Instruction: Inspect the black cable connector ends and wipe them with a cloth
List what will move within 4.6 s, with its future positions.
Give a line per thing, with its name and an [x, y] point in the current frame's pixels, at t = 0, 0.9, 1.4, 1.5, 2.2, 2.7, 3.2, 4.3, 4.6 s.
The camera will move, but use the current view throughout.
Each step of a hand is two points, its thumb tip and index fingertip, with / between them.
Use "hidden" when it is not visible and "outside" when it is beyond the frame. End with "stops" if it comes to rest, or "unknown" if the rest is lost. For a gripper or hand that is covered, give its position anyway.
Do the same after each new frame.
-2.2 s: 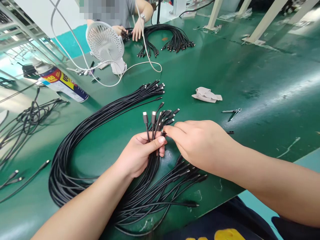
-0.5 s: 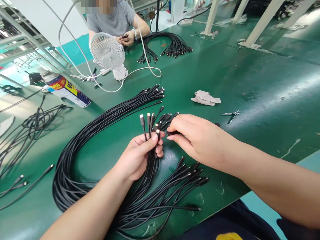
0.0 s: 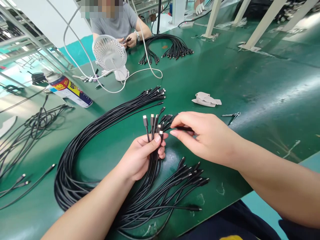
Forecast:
bundle of black USB cables: [153, 165] [156, 168] [158, 171] [158, 170] [152, 161] stops
black pen-like tool: [184, 129] [197, 118] [185, 134] [183, 135] hidden hidden hidden hidden hidden
left hand: [165, 137]/[168, 137] [171, 144]/[171, 143] [172, 145]/[173, 150] [173, 147]/[173, 149] [164, 137]/[167, 138] [165, 138]/[164, 144] stops
right hand: [176, 132]/[175, 134] [178, 118]/[183, 123] [167, 140]/[172, 147] [167, 139]/[174, 146] [172, 123]/[167, 126] [173, 133]/[165, 135] [173, 134]/[165, 135] [175, 134]/[165, 131] [174, 135]/[163, 132]

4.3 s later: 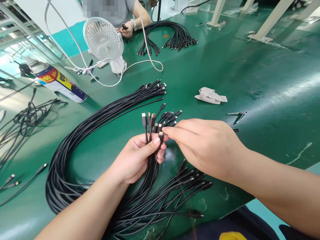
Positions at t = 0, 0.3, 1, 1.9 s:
bundle of black USB cables: [151, 167] [152, 167] [153, 167] [155, 179]
black pen-like tool: hidden hidden [182, 134] [199, 124]
left hand: [165, 139]/[166, 143] [166, 139]/[166, 144] [167, 141]/[167, 147] [168, 154]/[175, 160]
right hand: [177, 136]/[165, 132] [176, 137]/[164, 132] [171, 137]/[163, 132] [174, 125]/[182, 134]

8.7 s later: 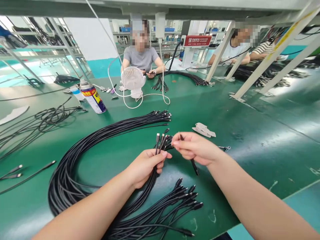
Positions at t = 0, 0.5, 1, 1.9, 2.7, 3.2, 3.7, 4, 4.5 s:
bundle of black USB cables: [153, 177] [152, 174] [154, 175] [157, 181] [160, 180] [158, 177] [161, 179] [163, 185] [164, 186]
black pen-like tool: hidden [184, 161] [186, 158] [188, 150] [191, 153] [189, 151] [185, 148] [180, 151] [181, 152]
left hand: [170, 152]/[171, 158] [172, 154]/[169, 158] [171, 153]/[169, 158] [178, 163]/[179, 165] [178, 159]/[177, 163] [171, 147]/[176, 157] [178, 159]/[173, 171] [184, 167]/[179, 176] [185, 169]/[181, 174]

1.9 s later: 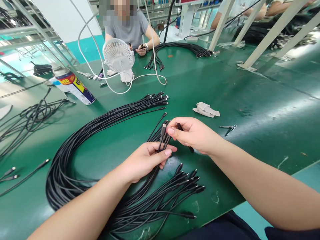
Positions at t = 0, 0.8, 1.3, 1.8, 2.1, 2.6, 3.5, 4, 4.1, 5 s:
bundle of black USB cables: [153, 173] [155, 173] [153, 169] [156, 171] [159, 177] [161, 178] [160, 176] [157, 170] stops
black pen-like tool: [186, 137] [190, 140] [186, 138] [182, 134] [177, 138] [178, 139] [178, 137] [181, 136] [181, 135] hidden
left hand: [176, 152]/[178, 153] [174, 147]/[174, 151] [166, 135]/[173, 145] [174, 148]/[171, 160] [182, 157]/[176, 165] [183, 158]/[179, 163] [179, 153]/[177, 161] [172, 148]/[173, 151] [171, 149]/[172, 152] [169, 149]/[169, 149]
right hand: [164, 130]/[168, 134] [167, 138]/[171, 139] [170, 139]/[168, 141] [165, 140]/[164, 142] [163, 145]/[165, 148] [162, 141]/[162, 145] [164, 144]/[169, 147] [167, 145]/[171, 146] [167, 144]/[170, 146] [178, 141]/[168, 145]

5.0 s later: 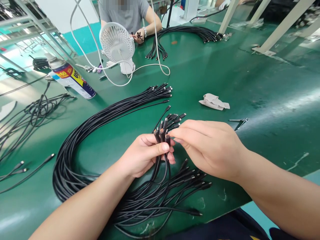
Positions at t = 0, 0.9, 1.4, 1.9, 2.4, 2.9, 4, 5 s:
black pen-like tool: hidden hidden hidden [190, 125] [184, 134] [190, 122] [186, 129] hidden
left hand: [173, 146]/[173, 145] [178, 145]/[162, 145] [181, 150]/[167, 148] [180, 151]/[168, 144] [179, 149]/[171, 145] [174, 138]/[175, 140] [174, 139]/[174, 142] [174, 140]/[174, 143]
right hand: [183, 137]/[173, 141] [176, 137]/[167, 137] [173, 134]/[171, 139] [178, 123]/[174, 127] [170, 138]/[168, 142] [176, 122]/[179, 129] [168, 134]/[172, 139] [181, 137]/[173, 138]

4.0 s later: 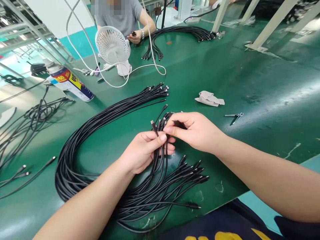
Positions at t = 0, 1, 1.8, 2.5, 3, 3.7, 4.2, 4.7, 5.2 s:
bundle of black USB cables: [158, 161] [157, 158] [157, 159] [158, 158] [159, 164] [153, 161] [154, 158] [153, 155] [158, 157]
black pen-like tool: [181, 125] hidden hidden hidden [186, 124] [188, 121] [189, 120] [187, 118] [190, 119]
left hand: [170, 136]/[171, 139] [170, 137]/[170, 140] [170, 136]/[169, 140] [169, 135]/[170, 138] [175, 144]/[175, 145] [171, 138]/[159, 137] [170, 133]/[167, 134] [162, 127]/[166, 130] [168, 134]/[176, 142]
right hand: [164, 131]/[169, 136] [177, 133]/[170, 135] [178, 132]/[168, 132] [180, 130]/[168, 129] [172, 124]/[177, 135] [173, 134]/[168, 136] [175, 119]/[173, 124] [169, 123]/[175, 127] [171, 119]/[176, 125]

